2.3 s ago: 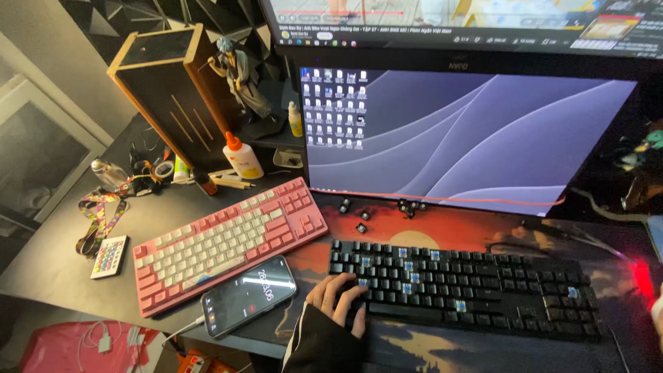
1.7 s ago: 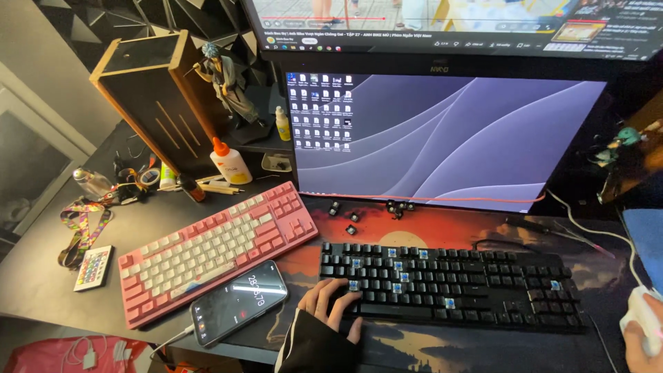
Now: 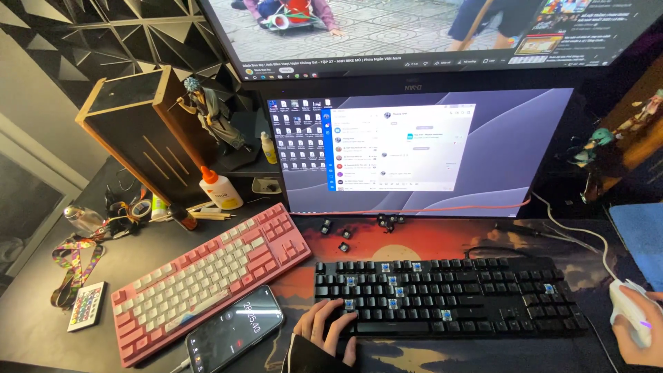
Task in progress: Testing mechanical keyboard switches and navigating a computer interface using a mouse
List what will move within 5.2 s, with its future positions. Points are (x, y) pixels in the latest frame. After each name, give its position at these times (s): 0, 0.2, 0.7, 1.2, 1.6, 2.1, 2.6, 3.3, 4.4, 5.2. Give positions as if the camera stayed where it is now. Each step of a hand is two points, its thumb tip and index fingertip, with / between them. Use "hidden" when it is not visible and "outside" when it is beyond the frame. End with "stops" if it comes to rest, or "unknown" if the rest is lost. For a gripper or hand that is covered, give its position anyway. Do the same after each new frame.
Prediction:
white wired computer mouse: hidden (630, 312) (629, 311) (629, 311) (632, 312) (638, 311) (641, 307) (643, 307) (641, 307) (628, 317)

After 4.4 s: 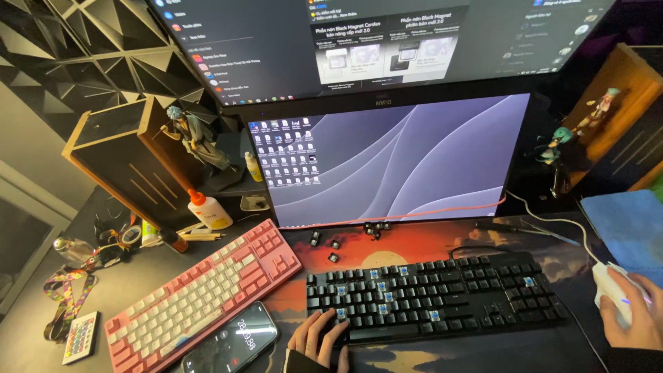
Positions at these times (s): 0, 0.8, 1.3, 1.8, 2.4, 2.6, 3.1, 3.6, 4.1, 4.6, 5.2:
white wired computer mouse: (612, 291) (604, 302) (603, 301) (605, 295) (608, 286) (607, 287) (606, 287) (592, 279) stops
right hand: (607, 296)/(611, 269) (593, 312)/(593, 279) (593, 313)/(591, 281) unknown

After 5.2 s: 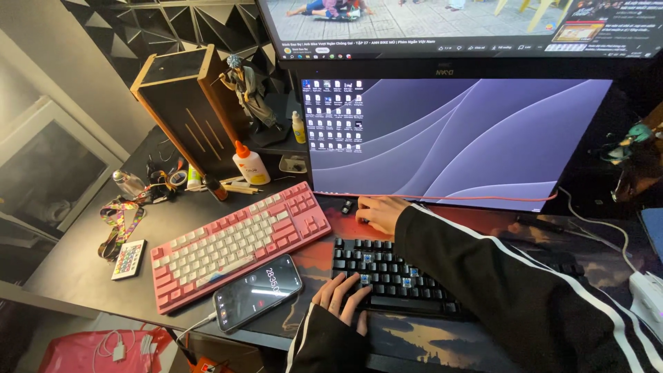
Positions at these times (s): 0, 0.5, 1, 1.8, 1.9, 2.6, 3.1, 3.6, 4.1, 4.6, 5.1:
black keycap: (362, 219) (365, 217) (374, 207) (396, 239) (399, 245) hidden hidden hidden hidden hidden hidden
right hand: (371, 217)/(362, 220) (372, 218)/(368, 221) (379, 216)/(375, 207) (396, 251)/(390, 244) (400, 257)/(396, 249) (408, 282)/(402, 277) (411, 281)/(404, 279) (408, 285)/(402, 283) (411, 280)/(407, 280) (408, 278)/(411, 280) (409, 282)/(411, 271)

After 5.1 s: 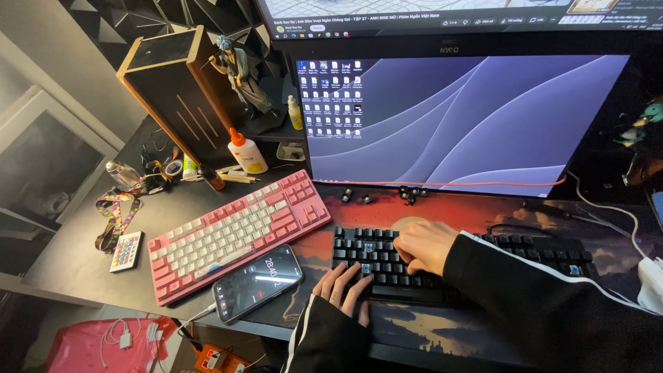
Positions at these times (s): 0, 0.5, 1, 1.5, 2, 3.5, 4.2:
black keycap: (368, 199) (368, 199) (368, 199) (360, 199) (352, 199) (365, 265) (365, 269)
right hand: (411, 271)/(413, 260) (411, 273)/(409, 251) (409, 268)/(404, 245) (362, 204)/(364, 196) (358, 203)/(347, 200) (371, 270)/(370, 264) (367, 270)/(366, 266)

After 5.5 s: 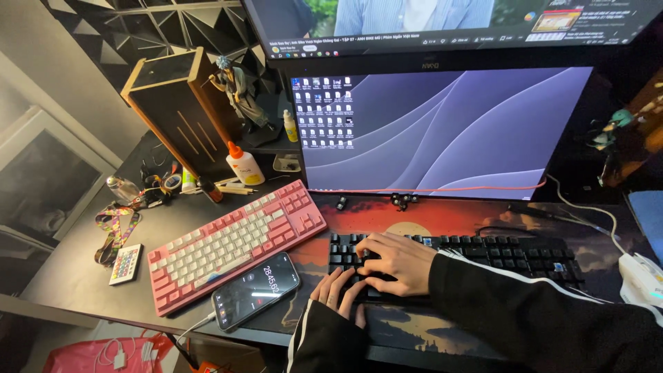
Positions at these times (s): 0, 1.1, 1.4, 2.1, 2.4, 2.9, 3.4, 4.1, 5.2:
black keycap: (340, 206) (340, 206) (339, 209) (378, 217) (389, 228) (387, 232) (401, 238) (406, 260) (407, 265)
left hand: (361, 302)/(363, 280) (364, 311)/(358, 267) stops
right hand: (366, 281)/(367, 274) (362, 205)/(331, 198) (342, 208)/(339, 207) (382, 211)/(367, 218) (391, 235)/(379, 233) (390, 237)/(376, 236) (401, 244)/(399, 235) (414, 270)/(409, 256) (407, 269)/(407, 231)

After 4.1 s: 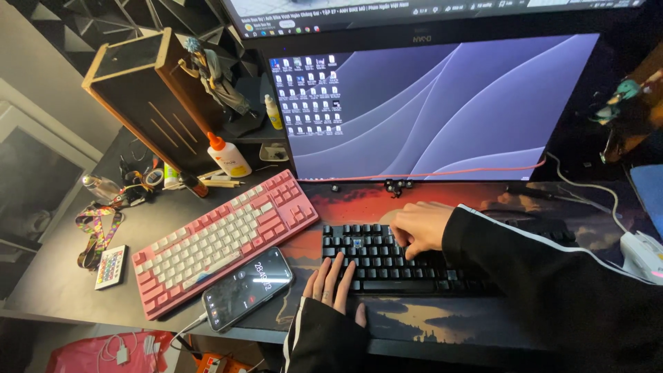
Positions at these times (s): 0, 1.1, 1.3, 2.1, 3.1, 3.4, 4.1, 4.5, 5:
right hand: (411, 258)/(406, 244) (404, 258)/(403, 218) (402, 258)/(407, 218) (419, 220)/(405, 218) (416, 300)/(358, 226) (404, 302)/(357, 223) (363, 265)/(350, 219) stops

